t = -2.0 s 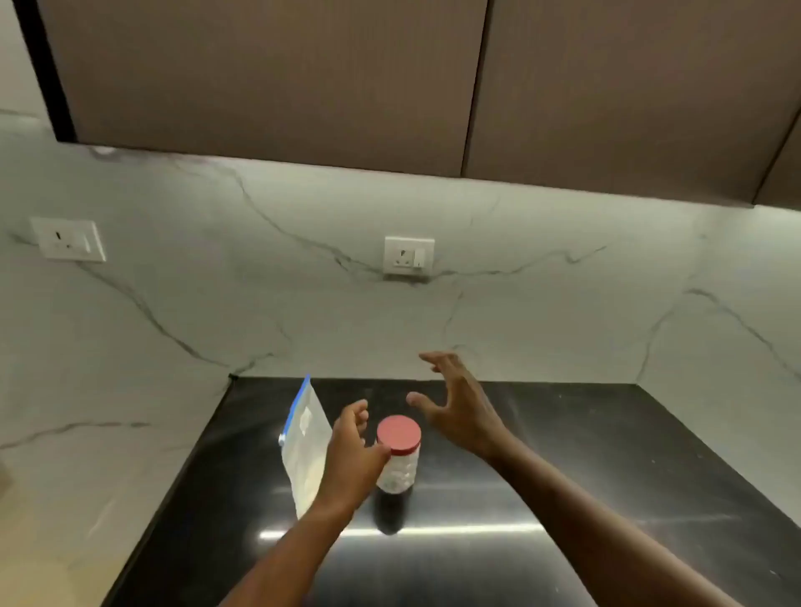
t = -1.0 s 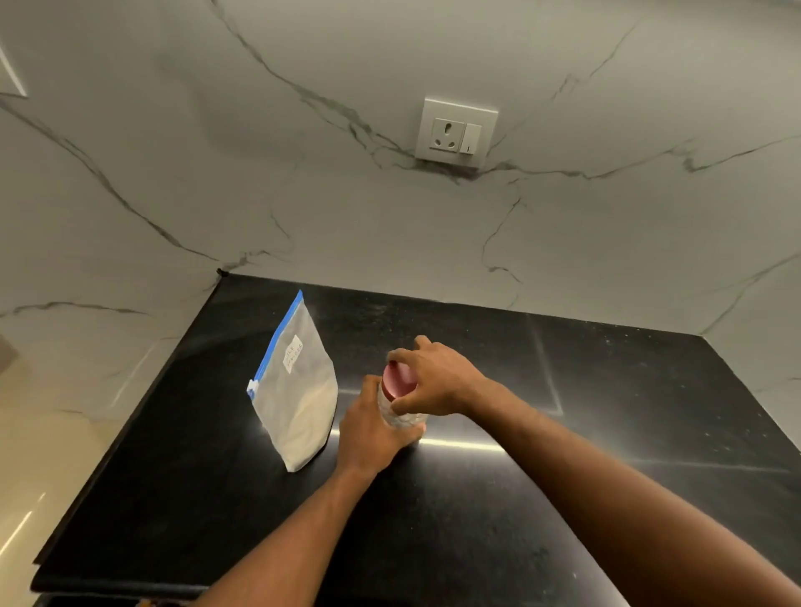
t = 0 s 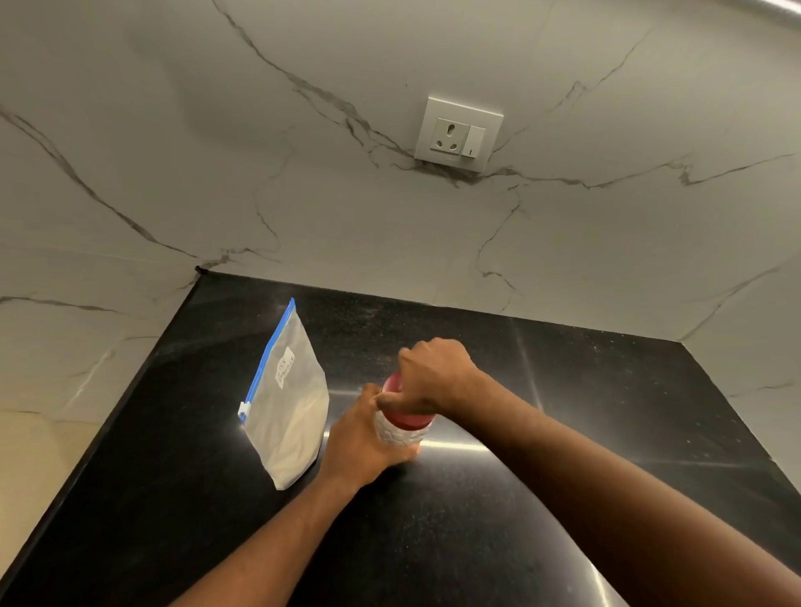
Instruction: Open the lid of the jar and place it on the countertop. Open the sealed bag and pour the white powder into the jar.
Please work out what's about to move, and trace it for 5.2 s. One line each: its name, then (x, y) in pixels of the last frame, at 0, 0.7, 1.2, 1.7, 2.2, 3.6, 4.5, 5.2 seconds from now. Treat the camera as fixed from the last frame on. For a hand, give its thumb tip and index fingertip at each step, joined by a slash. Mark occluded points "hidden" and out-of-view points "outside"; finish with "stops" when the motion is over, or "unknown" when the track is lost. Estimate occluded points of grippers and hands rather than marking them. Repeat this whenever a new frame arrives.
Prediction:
red jar lid: (405, 407) (476, 403) (462, 426) stops
clear plastic bag with blue zipper: (287, 399) (287, 399) (287, 399) (290, 423) (289, 408) (291, 408) (288, 402) (287, 412)
left hand: (426, 445)/(388, 390) (431, 450)/(387, 389) (385, 464)/(372, 435) (263, 432)/(239, 422) (242, 434)/(227, 423) (267, 370)/(275, 374) (226, 356)/(221, 366) (323, 319)/(312, 335)
right hand: (371, 395)/(407, 371) (461, 417)/(489, 414) (450, 413)/(458, 412) (253, 404)/(206, 384) (290, 354)/(266, 349) (277, 363)/(275, 374) (321, 367)/(320, 384) (314, 374)/(307, 384)

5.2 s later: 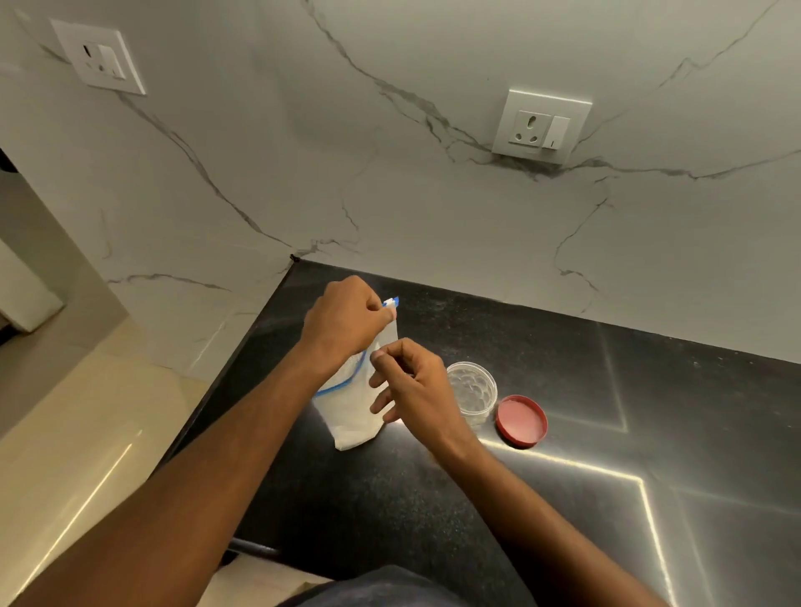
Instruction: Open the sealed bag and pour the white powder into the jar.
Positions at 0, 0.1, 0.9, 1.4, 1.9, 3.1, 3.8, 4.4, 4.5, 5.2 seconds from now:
clear plastic bag with blue zipper: (355, 388) (359, 368) (524, 318) (573, 367) (569, 358) (550, 351) (546, 346) (544, 338) stops
left hand: (391, 305)/(380, 319) (389, 297)/(382, 303) (551, 231)/(552, 240) (517, 304)/(527, 315) (490, 310)/(494, 327) (466, 331)/(466, 326) stops
right hand: (378, 353)/(372, 361) (400, 335)/(396, 339) (615, 342)/(596, 352) (706, 359)/(707, 362) (688, 335)/(702, 331) (642, 298)/(657, 290) (635, 287)/(648, 277) (625, 275)/(633, 264) (626, 274)/(633, 263) (637, 274)/(650, 257)

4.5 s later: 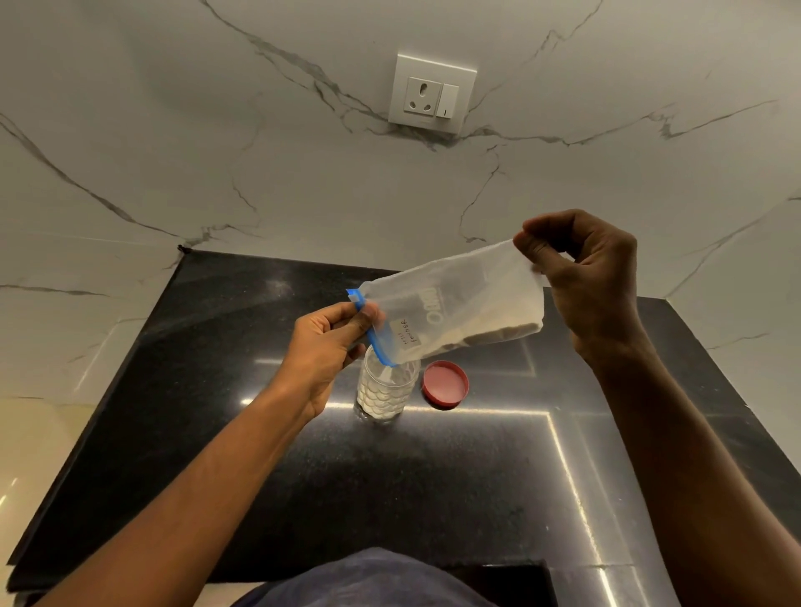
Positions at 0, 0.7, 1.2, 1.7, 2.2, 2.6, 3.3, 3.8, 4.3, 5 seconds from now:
right hand: (519, 236)/(524, 225) (529, 235)/(537, 218) (507, 234)/(530, 212) (501, 228)/(517, 207) (503, 225)/(517, 205) (503, 229)/(513, 208) (503, 238)/(512, 214) (507, 235)/(517, 211) (500, 237)/(510, 213) (489, 233)/(497, 212)

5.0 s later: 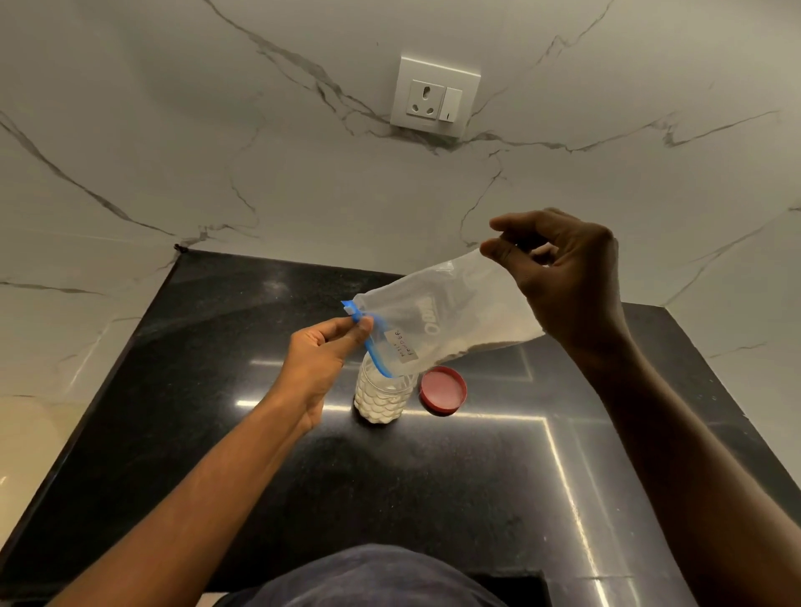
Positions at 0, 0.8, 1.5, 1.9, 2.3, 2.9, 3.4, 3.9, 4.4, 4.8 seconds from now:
clear plastic bag with blue zipper: (447, 313) (441, 317) (435, 315) (433, 318) (429, 315) (424, 310) (416, 307) (411, 309) (418, 310) (422, 318)
left hand: (368, 320)/(372, 318) (365, 326)/(368, 322) (355, 329)/(361, 324) (355, 329)/(358, 323) (353, 328)/(357, 324) (352, 327)/(355, 323) (348, 333)/(350, 329) (346, 333)/(346, 328) (347, 335)/(350, 332) (358, 337)/(359, 334)
right hand: (491, 239)/(500, 217) (483, 245)/(492, 224) (487, 289)/(507, 240) (504, 330)/(512, 324) (502, 323)/(510, 316) (501, 315)/(506, 305) (491, 308)/(496, 298) (482, 310)/(483, 299) (491, 303)/(496, 292) (453, 286)/(455, 258)

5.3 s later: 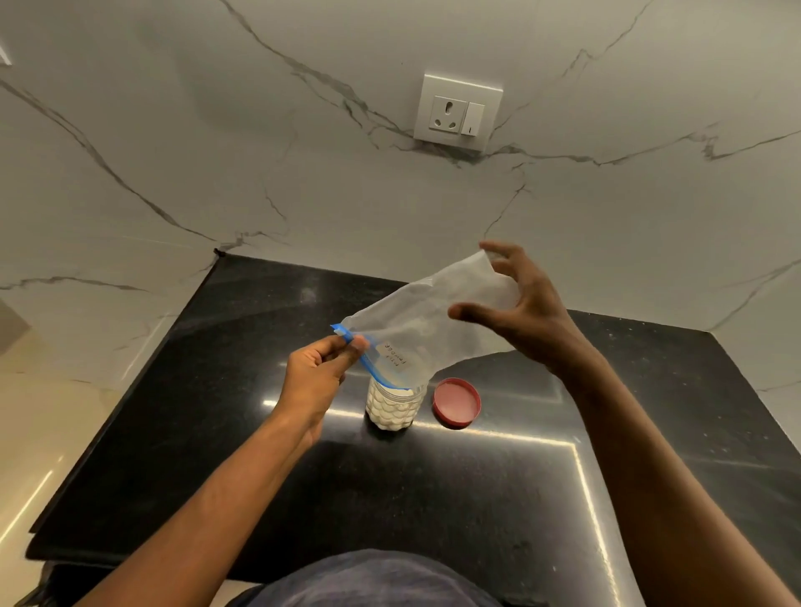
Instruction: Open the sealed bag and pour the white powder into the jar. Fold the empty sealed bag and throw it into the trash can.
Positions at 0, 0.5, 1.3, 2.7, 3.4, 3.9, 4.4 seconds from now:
clear plastic bag with blue zipper: (429, 320) (440, 329) (439, 343) (429, 318) (399, 384) (411, 376) (425, 384)
left hand: (361, 337)/(365, 334) (363, 340)/(368, 335) (372, 353)/(374, 344) (387, 239)/(386, 246) (417, 316)/(421, 294) (420, 311)/(425, 314) (370, 317)/(384, 309)
right hand: (455, 312)/(476, 266) (483, 306)/(501, 320) (495, 314)/(490, 311) (504, 370)/(523, 344) (457, 302)/(449, 300) (473, 290)/(463, 299) (507, 290)/(490, 298)

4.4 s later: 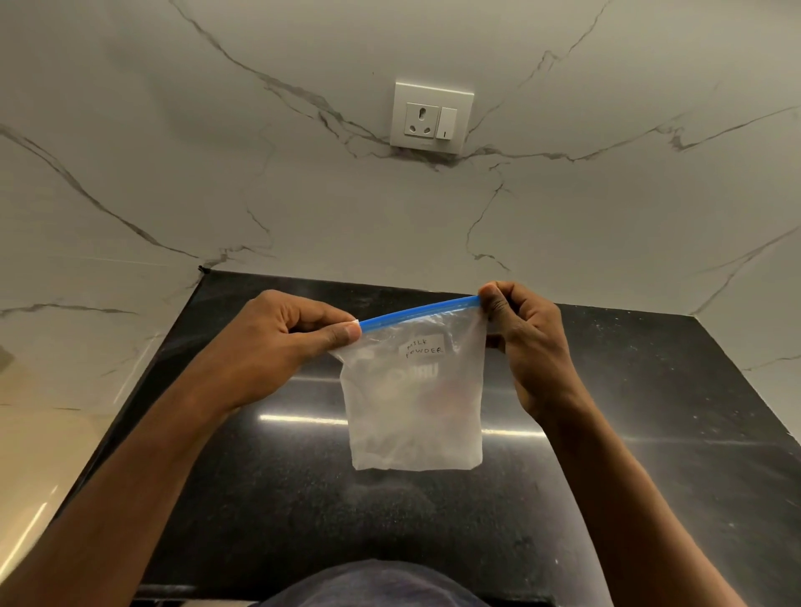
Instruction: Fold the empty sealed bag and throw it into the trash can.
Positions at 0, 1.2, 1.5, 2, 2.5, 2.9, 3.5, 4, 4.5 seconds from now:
clear plastic bag with blue zipper: (414, 388) (414, 367) (403, 366) (415, 354) (414, 371) (424, 370) (402, 371) (408, 382) (411, 384)
left hand: (355, 326)/(368, 317) (359, 350)/(367, 339) (369, 380)/(371, 347) (346, 416)/(372, 345) (382, 358)/(384, 344) (406, 361)/(404, 354) (415, 359)/(429, 358) (409, 360)/(408, 350) (374, 395)/(404, 374)
right hand: (489, 289)/(474, 298) (457, 366)/(446, 349) (437, 390)/(436, 364) (465, 385)/(450, 369) (436, 413)/(431, 369) (432, 358)/(442, 341) (403, 406)/(415, 340) (427, 391)/(419, 370) (444, 408)/(433, 388)

